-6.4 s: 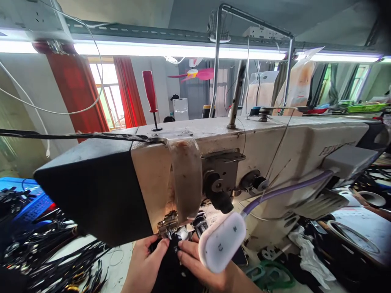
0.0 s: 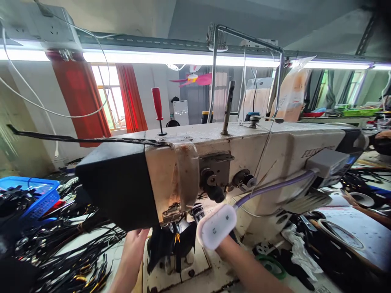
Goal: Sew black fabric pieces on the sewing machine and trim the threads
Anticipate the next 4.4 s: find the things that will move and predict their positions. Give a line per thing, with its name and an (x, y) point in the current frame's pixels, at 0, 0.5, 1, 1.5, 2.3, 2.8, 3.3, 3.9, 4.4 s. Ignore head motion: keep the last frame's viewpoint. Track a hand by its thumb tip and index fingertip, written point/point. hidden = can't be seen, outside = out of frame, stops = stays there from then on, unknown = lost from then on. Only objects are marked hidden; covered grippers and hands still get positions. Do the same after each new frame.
black fabric piece: (171, 243) (177, 233) (119, 203) outside outside outside hidden hidden hidden
green and yellow handled scissors: (269, 267) (267, 279) (265, 290) outside outside outside outside outside outside
left hand: (154, 233)/(150, 232) (162, 203)/(162, 201) (110, 198)/(106, 200) outside outside outside outside outside outside

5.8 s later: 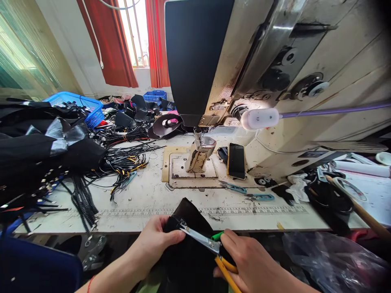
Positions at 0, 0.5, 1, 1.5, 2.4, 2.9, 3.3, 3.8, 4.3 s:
black fabric piece: (185, 247) (184, 247) (173, 224) (181, 235) (182, 237) (184, 236) (186, 229) (185, 232) (187, 236)
green and yellow handled scissors: (217, 248) (228, 197) (198, 194) (217, 210) (216, 204) (214, 204) (221, 201) (221, 204) (224, 203)
left hand: (192, 234)/(185, 235) (175, 248)/(175, 236) (171, 221)/(172, 199) (182, 215)/(179, 210) (183, 215)/(180, 211) (182, 213)/(179, 209) (182, 214)/(179, 209) (190, 215)/(186, 213) (192, 217)/(188, 218)
right hand: (216, 266)/(221, 253) (213, 215)/(212, 204) (180, 211)/(192, 203) (219, 221)/(227, 210) (227, 202)/(227, 201) (225, 204)/(222, 200) (208, 209)/(213, 207) (218, 215)/(220, 202) (236, 201)/(234, 201)

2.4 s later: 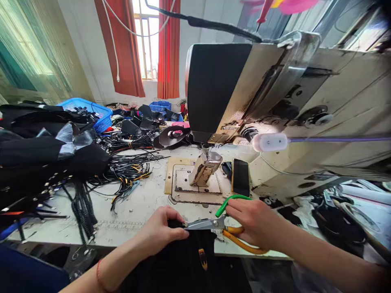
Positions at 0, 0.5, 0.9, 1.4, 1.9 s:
black fabric piece: (186, 259) (188, 258) (190, 250) (189, 254) (191, 258)
green and yellow handled scissors: (221, 224) (219, 223) (227, 221) (227, 224) (230, 224)
left hand: (188, 234)/(185, 228) (188, 232)/(184, 226) (186, 233)/(183, 225) (195, 234)/(190, 231) (197, 237)/(192, 237)
right hand: (233, 222)/(233, 221) (230, 224)/(228, 220) (214, 229)/(218, 226) (224, 236)/(226, 221) (243, 221)/(241, 222)

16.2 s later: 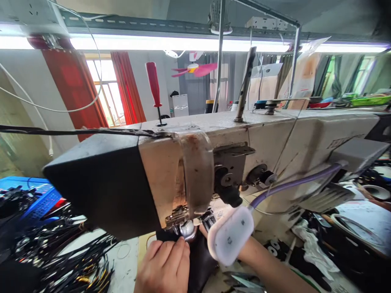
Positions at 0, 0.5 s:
black fabric piece: (194, 260) (177, 263)
left hand: (184, 254)/(192, 250) (124, 205)/(121, 201)

